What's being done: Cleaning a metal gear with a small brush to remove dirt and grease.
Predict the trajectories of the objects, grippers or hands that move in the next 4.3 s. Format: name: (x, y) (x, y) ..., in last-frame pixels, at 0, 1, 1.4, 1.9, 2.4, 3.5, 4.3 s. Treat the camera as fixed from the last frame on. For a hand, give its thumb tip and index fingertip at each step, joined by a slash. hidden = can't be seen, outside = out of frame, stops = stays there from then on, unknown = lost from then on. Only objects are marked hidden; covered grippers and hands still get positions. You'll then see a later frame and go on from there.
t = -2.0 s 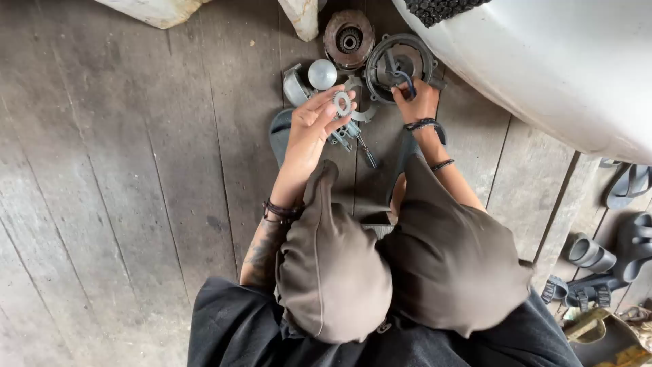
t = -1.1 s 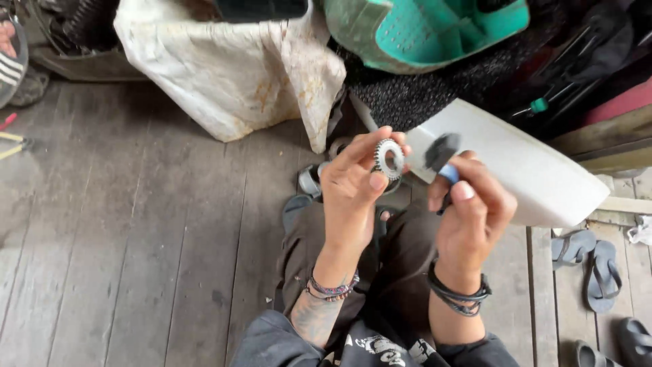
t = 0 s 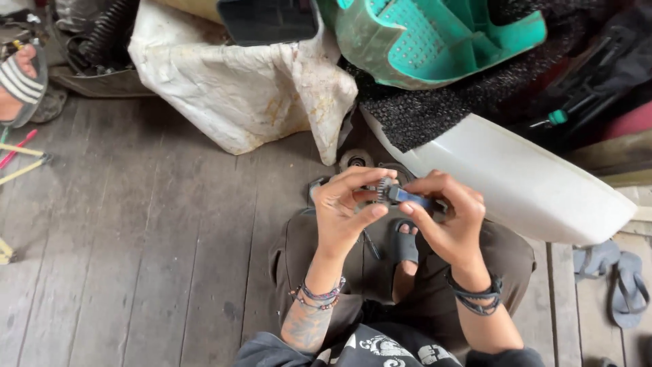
small metal gear: (384, 191) (408, 214) (407, 214) (401, 214) (403, 221) (396, 225) (383, 220)
small brush with blue handle: (410, 198) (431, 205) (429, 204) (427, 225) (427, 213) (425, 230) (426, 225)
left hand: (394, 211)/(386, 172) (415, 232)/(410, 196) (412, 234)/(409, 197) (406, 235)/(401, 199) (412, 243)/(407, 206) (405, 250)/(402, 209) (390, 244)/(386, 198)
right hand: (398, 200)/(405, 186) (425, 206)/(434, 203) (424, 209)/(433, 205) (417, 230)/(427, 223) (420, 220)/(425, 209) (415, 236)/(418, 226) (418, 228)/(425, 220)

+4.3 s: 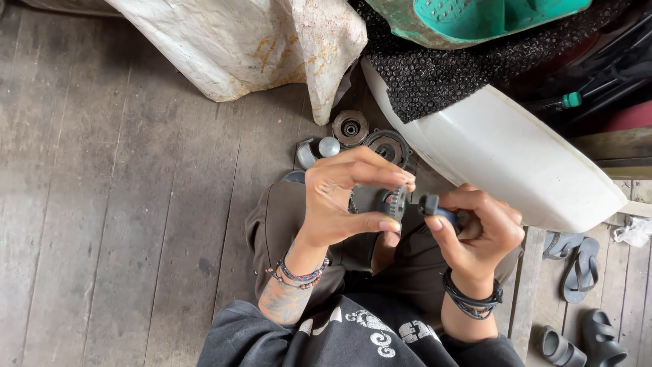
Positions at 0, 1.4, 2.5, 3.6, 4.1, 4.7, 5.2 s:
small metal gear: (396, 203) (429, 201) (435, 213) (452, 213) (454, 205) (495, 194) (473, 159)
small brush with blue handle: (438, 210) (485, 236) (468, 215) (496, 213) (499, 208) (555, 200) (487, 175)
left hand: (402, 233)/(403, 178) (419, 215)/(421, 183) (414, 248)/(417, 181) unknown
right hand: (430, 213)/(436, 204) (444, 206)/(444, 198) (447, 210)/(440, 218) (471, 214)/(461, 221) (470, 210)/(467, 217) (514, 200)/(500, 200) (479, 157)/(473, 157)

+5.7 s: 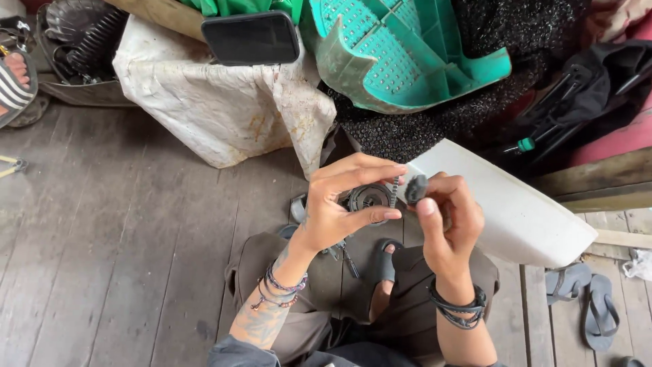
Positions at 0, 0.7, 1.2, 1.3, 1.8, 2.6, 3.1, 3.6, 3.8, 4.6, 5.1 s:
small metal gear: (394, 193) (385, 212) (384, 225) (380, 221) (384, 230) (380, 239) (376, 239) (375, 235) (380, 235) (383, 237) (375, 230)
small brush with blue handle: (417, 194) (401, 204) (401, 221) (394, 208) (402, 239) (404, 248) (401, 241) (400, 222) (402, 245) (407, 237) (397, 240)
left hand: (406, 219)/(402, 170) (395, 236)/(391, 190) (393, 245)/(390, 202) (390, 239)/(386, 198) (392, 251)/(387, 210) (389, 259)/(386, 215) (385, 265)/(383, 220) (385, 261)/(381, 218) (387, 261)/(383, 219) (390, 258)/(388, 220) (383, 259)/(382, 217)
right hand: (423, 199)/(414, 192) (400, 211)/(398, 211) (393, 229)/(396, 222) (395, 216)/(396, 211) (395, 240)/(399, 230) (391, 250)/(398, 237) (391, 245)/(396, 234) (395, 235)/(400, 228) (394, 251)/(399, 238) (397, 243)/(401, 231) (389, 246)/(394, 233)

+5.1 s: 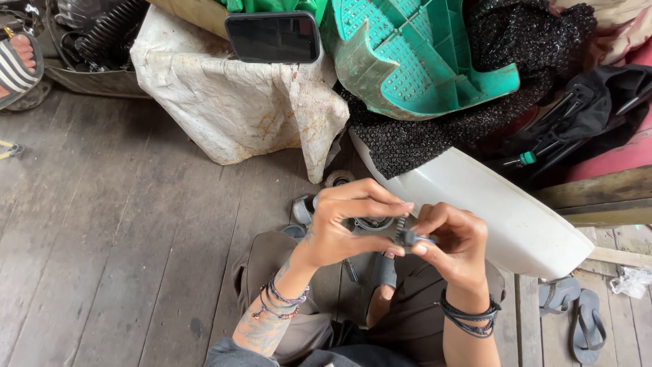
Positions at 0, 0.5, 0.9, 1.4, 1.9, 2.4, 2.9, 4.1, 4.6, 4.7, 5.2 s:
small metal gear: (400, 226) (397, 222) (399, 228) (398, 226) (397, 226) (384, 212) (380, 215) (388, 216) (396, 225) stops
left hand: (408, 255)/(409, 214) (405, 248)/(403, 208) (408, 252)/(408, 211) (407, 249)/(406, 210) (404, 247)/(404, 207) (394, 240)/(393, 193) (389, 248)/(388, 188) (400, 243)/(397, 201) (404, 248)/(405, 208) stops
right hand: (409, 243)/(413, 232) (406, 237)/(412, 228) (408, 240)/(414, 230) (410, 235)/(417, 229) (411, 229)/(418, 225) (394, 234)/(406, 229) (412, 229)/(415, 220) (404, 231)/(410, 225) stops

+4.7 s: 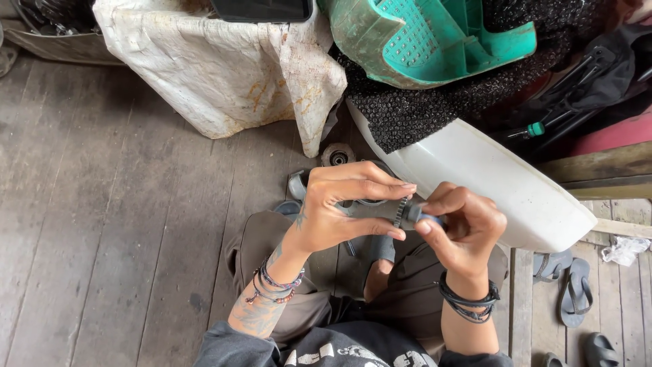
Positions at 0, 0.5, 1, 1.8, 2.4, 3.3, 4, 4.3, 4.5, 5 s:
small metal gear: (400, 212) (401, 209) (403, 210) (400, 210) (408, 199) (408, 203) (410, 211) (409, 209) (405, 204) (399, 200)
small brush with blue handle: (423, 215) (423, 217) (424, 221) (426, 208) (438, 207) (441, 204) (434, 209) (432, 209) (424, 222) (423, 212)
left hand: (410, 238)/(412, 194) (410, 235)/(412, 191) (411, 235)/(411, 192) (409, 238)/(409, 194) (415, 229)/(414, 178) (419, 229)/(422, 183) (419, 234)/(420, 192) (417, 235)/(419, 193) (413, 234)/(416, 191) (412, 228)/(413, 183)
right hand: (416, 216)/(422, 209) (413, 218)/(418, 209) (416, 219)/(421, 210) (421, 209)/(427, 204) (439, 214)/(433, 209) (440, 211)/(440, 201) (423, 211)/(428, 201) (421, 211)/(427, 202) (416, 219)/(422, 209) (415, 210)/(421, 204)

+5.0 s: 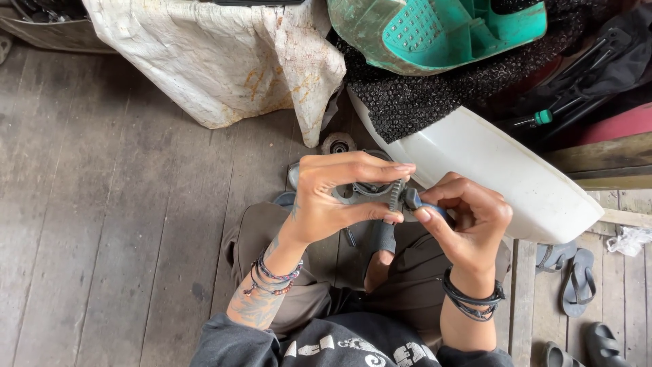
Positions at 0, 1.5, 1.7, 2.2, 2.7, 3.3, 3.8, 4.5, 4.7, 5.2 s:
small brush with blue handle: (422, 206) (420, 196) (422, 192) (420, 200) (421, 206) (422, 196) (422, 193) (422, 187) (412, 191) (417, 193)
left hand: (409, 223)/(410, 176) (409, 214)/(412, 170) (409, 214)/(412, 172) (413, 220)/(414, 175) (413, 219)/(411, 174) (414, 214)/(418, 173) (412, 214)/(415, 171) (409, 213)/(411, 168) (404, 211)/(402, 162) (405, 216)/(401, 165)
right hand: (414, 204)/(419, 197) (417, 200)/(422, 194) (419, 198)/(423, 193) (417, 202)/(422, 197) (414, 205)/(419, 201) (420, 200)/(425, 193) (420, 198)/(425, 191) (424, 194)/(429, 188) (416, 193)/(422, 188) (416, 198)/(421, 190)

